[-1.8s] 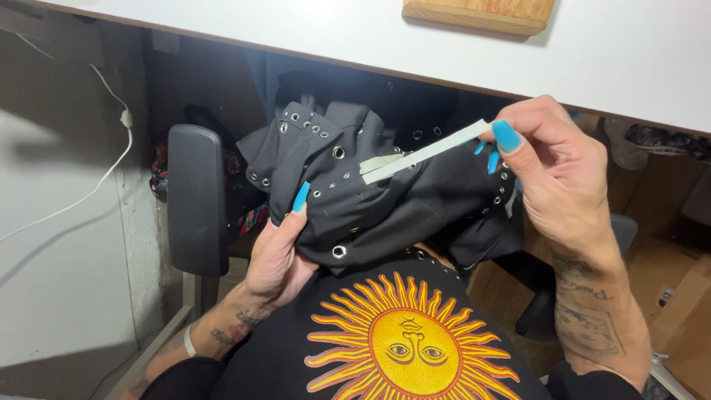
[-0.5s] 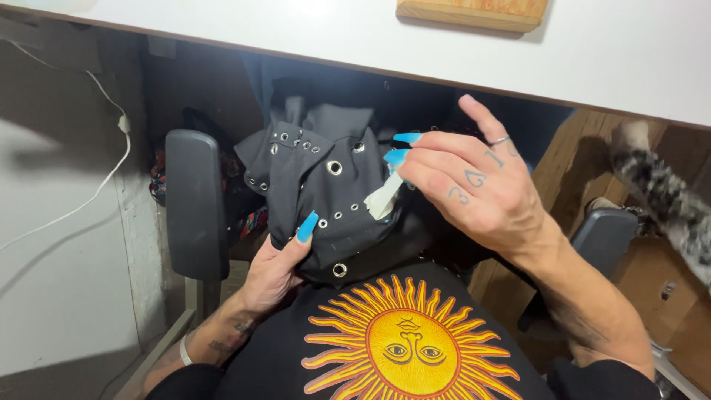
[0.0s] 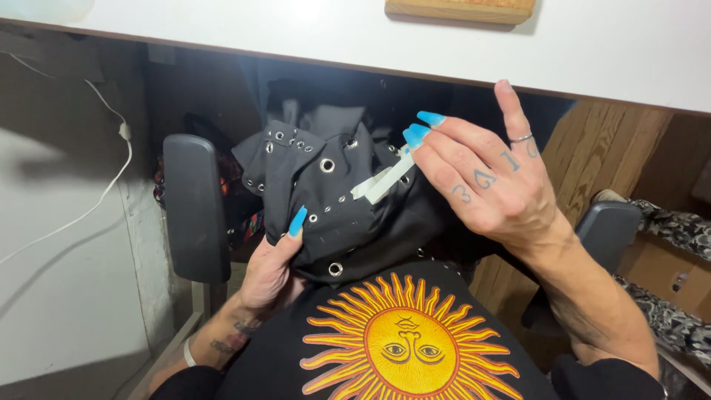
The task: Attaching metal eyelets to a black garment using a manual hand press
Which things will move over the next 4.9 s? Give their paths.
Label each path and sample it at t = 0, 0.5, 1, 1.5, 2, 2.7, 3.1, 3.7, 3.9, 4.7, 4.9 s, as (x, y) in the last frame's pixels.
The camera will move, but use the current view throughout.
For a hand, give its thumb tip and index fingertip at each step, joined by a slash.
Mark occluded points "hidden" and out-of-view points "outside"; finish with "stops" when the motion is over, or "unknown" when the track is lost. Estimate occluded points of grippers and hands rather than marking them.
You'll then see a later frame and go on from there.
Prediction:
black garment with metal eyelets: (350, 198) (351, 197) (354, 195) (359, 189) (336, 192) (344, 187) (339, 190) (364, 196) (366, 198) (330, 200) (335, 195)
strip of masking tape: (392, 176) (399, 170) (400, 166) (388, 166) (384, 164) (395, 156) (395, 173) (395, 169) (395, 169) (359, 164) (361, 158)
left hand: (300, 230)/(308, 200) (296, 227)/(305, 198) (295, 228)/(304, 198) (316, 234)/(323, 206) (346, 260)/(346, 208) (344, 256)/(349, 221) (344, 261)/(351, 221) (345, 253)/(351, 224) (316, 217)/(330, 189) (277, 203)/(281, 200) (253, 197)/(243, 222)
right hand: (423, 149)/(417, 145) (436, 142)/(430, 141) (444, 137)/(438, 136) (472, 147)/(455, 114) (377, 208)/(397, 195) (418, 194)/(418, 170) (373, 201)/(383, 163) (490, 167)/(485, 141) (479, 195)/(468, 153) (376, 189)/(363, 171) (383, 183)/(375, 170)

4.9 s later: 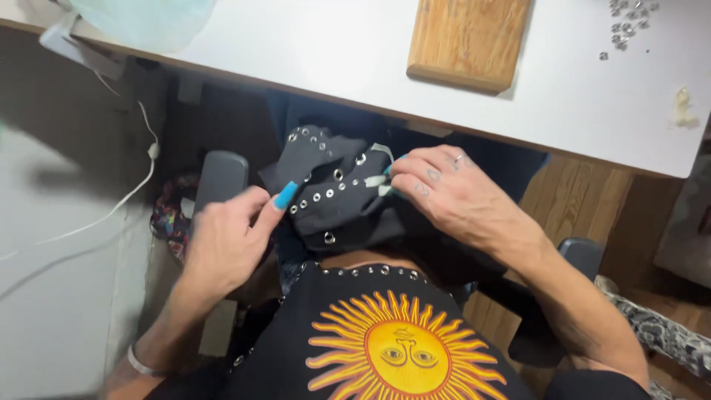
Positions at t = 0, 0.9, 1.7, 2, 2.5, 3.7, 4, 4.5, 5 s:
black garment with metal eyelets: (355, 200) (371, 174) (426, 204) (419, 209) (434, 218) (345, 211) (356, 211) (469, 224) (506, 237)
strip of masking tape: (386, 164) hidden hidden (710, 105) (705, 112) (696, 120) stops
left hand: (284, 199)/(269, 223) (409, 183)/(396, 190) (379, 222)/(395, 209) (361, 222)/(384, 211) (375, 225)/(391, 209) (302, 238)/(289, 252) (309, 210)/(309, 213) (439, 233)/(436, 168) (485, 221)/(473, 202)
right hand: (399, 189)/(392, 179) (409, 202)/(429, 195) unknown

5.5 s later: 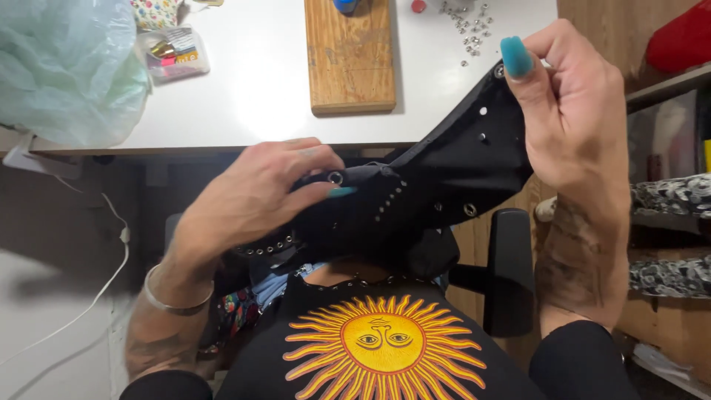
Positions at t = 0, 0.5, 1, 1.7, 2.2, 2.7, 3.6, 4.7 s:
black garment with metal eyelets: (405, 200) (381, 224) (372, 175) (362, 156) (339, 158) (315, 170) (337, 131) (353, 61)
left hand: (342, 187)/(340, 177) (326, 219)/(313, 211) (371, 214)/(364, 213) (312, 134)/(321, 171) (289, 142)/(302, 173) (279, 156)/(294, 187) (345, 82)/(336, 93) outside
right hand: (507, 59)/(518, 88) (462, 161)/(452, 158) (349, 117)/(367, 91) (475, 51)/(491, 48) (450, 45)/(470, 51) outside (381, 63)/(371, 70) outside

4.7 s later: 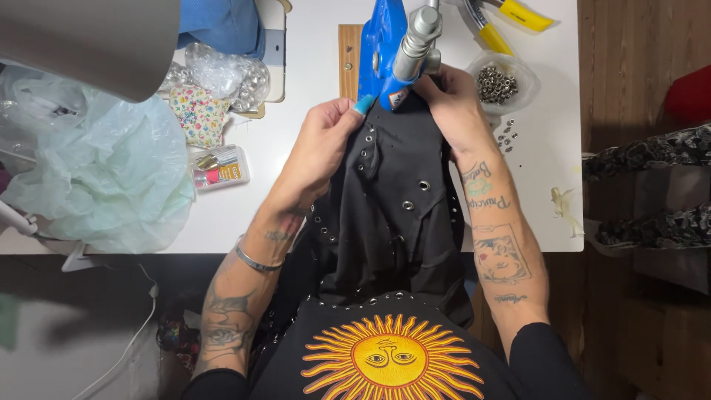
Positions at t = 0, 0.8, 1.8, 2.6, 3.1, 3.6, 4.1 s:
black garment with metal eyelets: (389, 206) (365, 189) (360, 190) (364, 190) (362, 187) (383, 187) (371, 185)
left hand: (363, 106)/(361, 126) (354, 103)/(356, 101) (363, 127)/(348, 96) (365, 127)/(348, 90) (360, 112)/(333, 122) (363, 89)/(357, 102) (356, 99)/(342, 105)
right hand: (409, 76)/(404, 85) (393, 36)/(399, 44) (369, 71)/(376, 72) (367, 81)/(373, 78) (378, 86)/(382, 81) (415, 108)/(423, 68) (401, 71)/(420, 40)

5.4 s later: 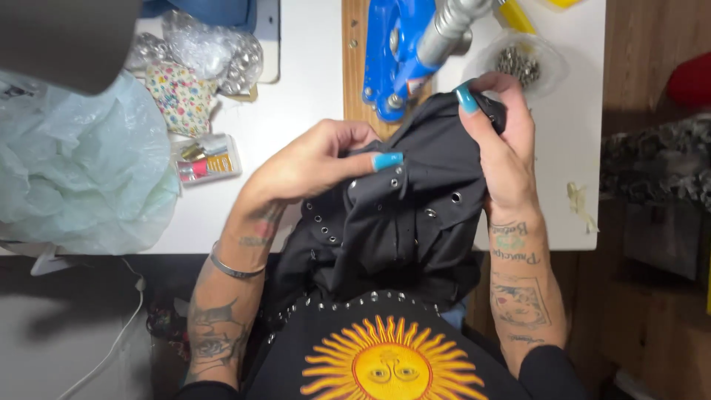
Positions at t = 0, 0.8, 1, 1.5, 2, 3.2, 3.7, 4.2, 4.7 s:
black garment with metal eyelets: (400, 206) (388, 287) (379, 305) (306, 337) (204, 394) (228, 363) (210, 392) (209, 390) (208, 384)
left hand: (389, 157)/(360, 164) (357, 314)/(356, 314) (340, 328)/(346, 317) (279, 388)/(280, 381) outside outside outside outside outside
right hand: (464, 104)/(473, 88) (433, 321)/(438, 313) (430, 340)/(422, 334) (342, 268)/(334, 213) (317, 248)/(323, 209) (330, 228)/(327, 212) (308, 211)/(306, 173) (288, 238)/(299, 191) (326, 215)/(333, 183)

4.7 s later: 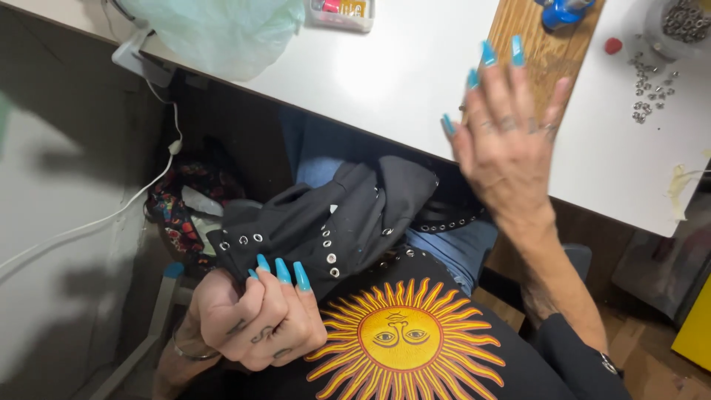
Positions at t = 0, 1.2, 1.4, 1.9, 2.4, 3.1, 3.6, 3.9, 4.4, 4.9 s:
black garment with metal eyelets: (333, 222) (325, 231) (327, 231) (375, 223) (401, 219) (466, 235) outside outside (569, 177) (573, 121)
left hand: (298, 300)/(293, 294) (304, 304)/(297, 298) (307, 303)/(299, 301) (337, 296)/(336, 293) (360, 292)/(362, 289) (411, 250)/(405, 253) outside outside (603, 67)/(572, 94) outside
right hand: (447, 113)/(471, 79) (370, 105)/(375, 69) (381, 141)/(390, 123) (453, 145)/(447, 130) outside (558, 206)/(611, 156) outside outside outside/(680, 80) outside

